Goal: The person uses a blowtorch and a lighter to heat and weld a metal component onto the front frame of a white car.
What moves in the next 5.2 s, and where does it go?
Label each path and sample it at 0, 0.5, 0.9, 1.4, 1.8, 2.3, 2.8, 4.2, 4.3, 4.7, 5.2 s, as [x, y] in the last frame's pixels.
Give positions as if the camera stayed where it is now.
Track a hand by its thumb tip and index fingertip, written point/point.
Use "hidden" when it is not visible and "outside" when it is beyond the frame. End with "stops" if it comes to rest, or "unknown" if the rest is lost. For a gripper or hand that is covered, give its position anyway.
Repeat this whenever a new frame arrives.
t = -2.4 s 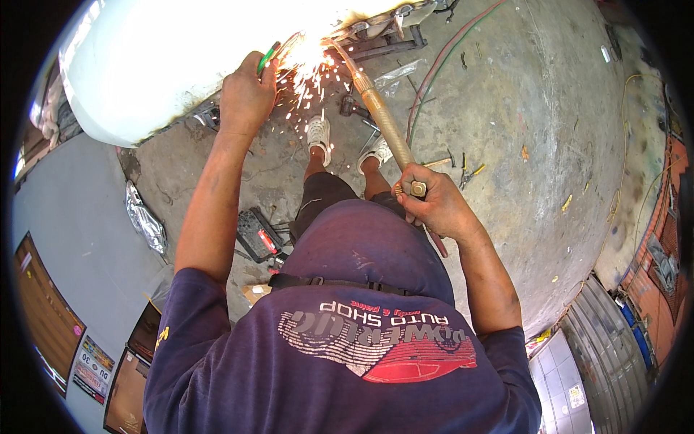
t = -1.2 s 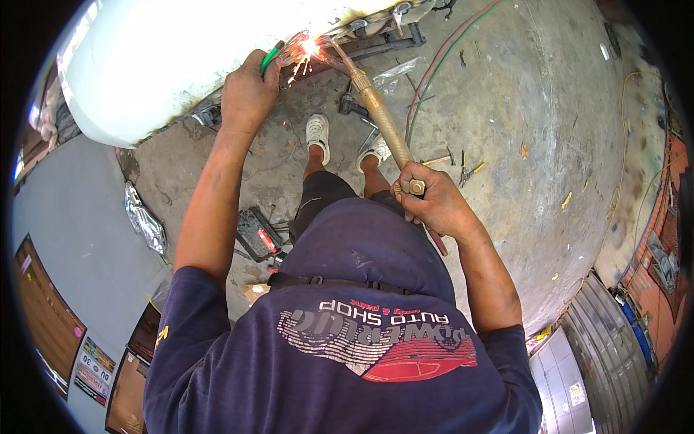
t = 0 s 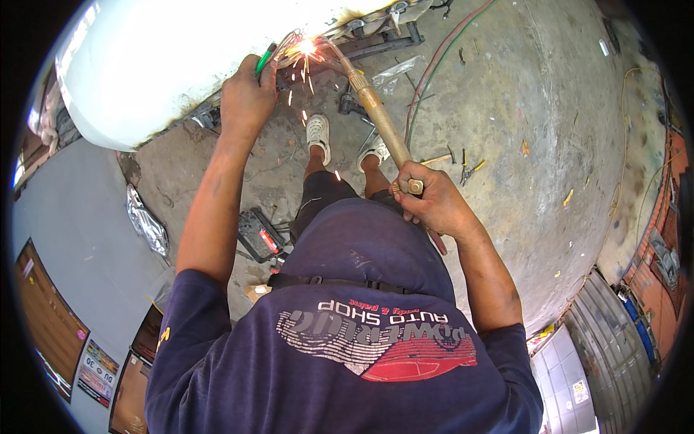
brass welding torch: [377, 114] [376, 113] [376, 114] [378, 115] [395, 120] [366, 129] [342, 128] stops
green lighter: [265, 60] [268, 102] [277, 128] [275, 129] [249, 111] [249, 62] [255, 56] [258, 59] stops
bundle of filler wire: [287, 44] [285, 78] [296, 103] [292, 102] [272, 80] [280, 43] [285, 42] [288, 44] stops
left hand: [273, 64]/[264, 71] [278, 103]/[270, 100] [284, 130]/[276, 128] [282, 131]/[275, 130] [259, 112]/[256, 116] [258, 69]/[251, 64] [260, 63]/[250, 60] [263, 62]/[255, 63] stops
right hand: [396, 195]/[398, 192] [395, 196]/[398, 193] [395, 195]/[398, 193] [396, 197]/[398, 194] [412, 210]/[416, 206] [374, 207]/[375, 201] [347, 207]/[349, 200] stops

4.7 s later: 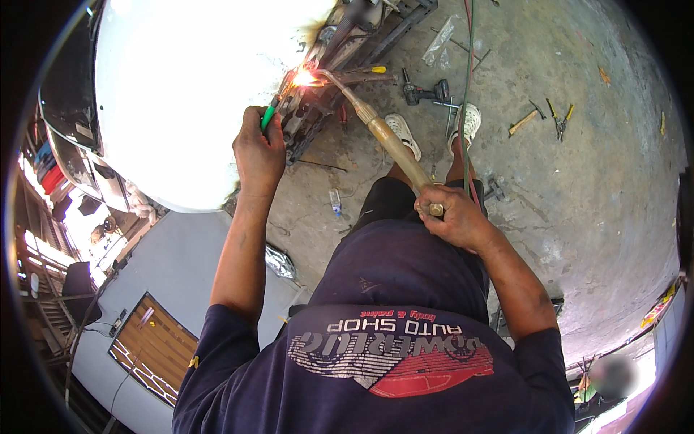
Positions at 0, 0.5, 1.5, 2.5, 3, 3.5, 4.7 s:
brass welding torch: [386, 137] [385, 136] [385, 137] [304, 215] [309, 239] [278, 252] [260, 243]
green lighter: [268, 114] [269, 114] [268, 114] [278, 225] [280, 253] [268, 264] hidden
bundle of filler wire: [286, 87] [287, 86] [286, 87] [301, 226] [299, 236] hidden hidden
locking pliers with yellow tip: [359, 76] [359, 76] [359, 76] [359, 76] [359, 76] [373, 69] [350, 97]
left hand: [275, 115]/[268, 119] [275, 115]/[269, 119] [274, 115]/[268, 120] [280, 216]/[293, 205] [274, 240]/[288, 235] [250, 254]/[260, 250] [234, 241]/[245, 237]
right hand: [422, 218]/[423, 208] [422, 216]/[419, 207] [420, 219]/[422, 209] [367, 250]/[356, 235] [403, 124]/[400, 85] [395, 82]/[401, 70] [386, 107]/[368, 85]

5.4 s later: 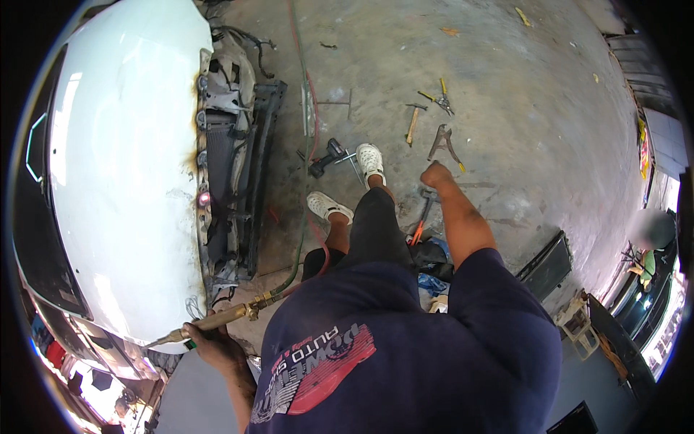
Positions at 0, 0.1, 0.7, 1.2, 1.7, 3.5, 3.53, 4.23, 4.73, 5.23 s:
brass welding torch: [215, 320] [204, 312] [240, 216] [312, 208] [305, 212] [356, 206] [355, 208] [342, 214] [322, 223] [291, 220]
green lighter: [192, 344] [181, 334] [222, 235] [296, 213] [207, 266] [230, 215] [225, 213] [251, 213] [251, 228] [196, 245]
bundle of filler wire: [195, 308] [185, 292] hidden hidden [212, 242] [252, 209] [245, 208] [264, 204] [244, 230] [231, 249]
left hand: [183, 328]/[192, 317] [174, 315]/[188, 303] [234, 208]/[248, 206] [307, 202]/[323, 205] [216, 262]/[215, 254] [246, 220]/[245, 212] [244, 220]/[242, 212] [262, 226]/[258, 209] [261, 231]/[256, 233] [202, 238]/[210, 245]
right hand: [421, 176]/[429, 169] [400, 179]/[409, 167] [347, 313]/[305, 240] [380, 290]/[355, 241] [363, 271]/[356, 260] [403, 283]/[400, 272] [402, 284]/[399, 273] [397, 291]/[391, 275] [371, 286]/[369, 271] [347, 283]/[343, 271]

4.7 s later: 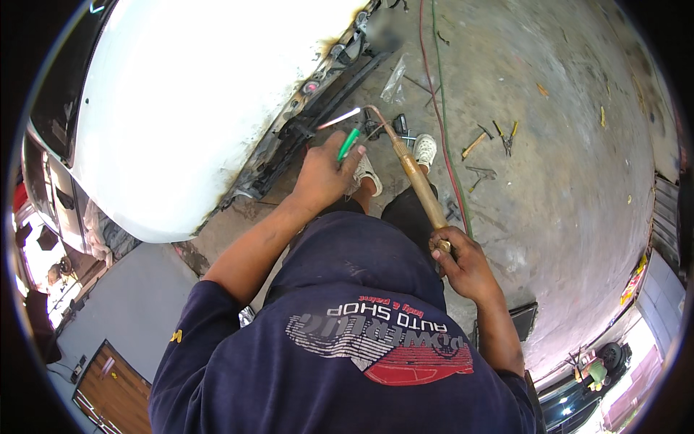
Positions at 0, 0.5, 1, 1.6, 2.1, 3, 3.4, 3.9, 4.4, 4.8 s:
brass welding torch: [416, 177] [396, 158] [382, 146] [379, 146] stops
green lighter: [349, 142] [268, 127] [282, 116] stops
bundle of filler wire: [347, 139] [306, 151] [298, 109] [302, 98] stops
left hand: [361, 151]/[348, 150] [284, 123]/[284, 135] [293, 115]/[286, 124] [295, 117]/[286, 123] [294, 115]/[287, 122] stops
right hand: [433, 254]/[435, 240] [419, 240]/[419, 229] [406, 222]/[406, 213] stops

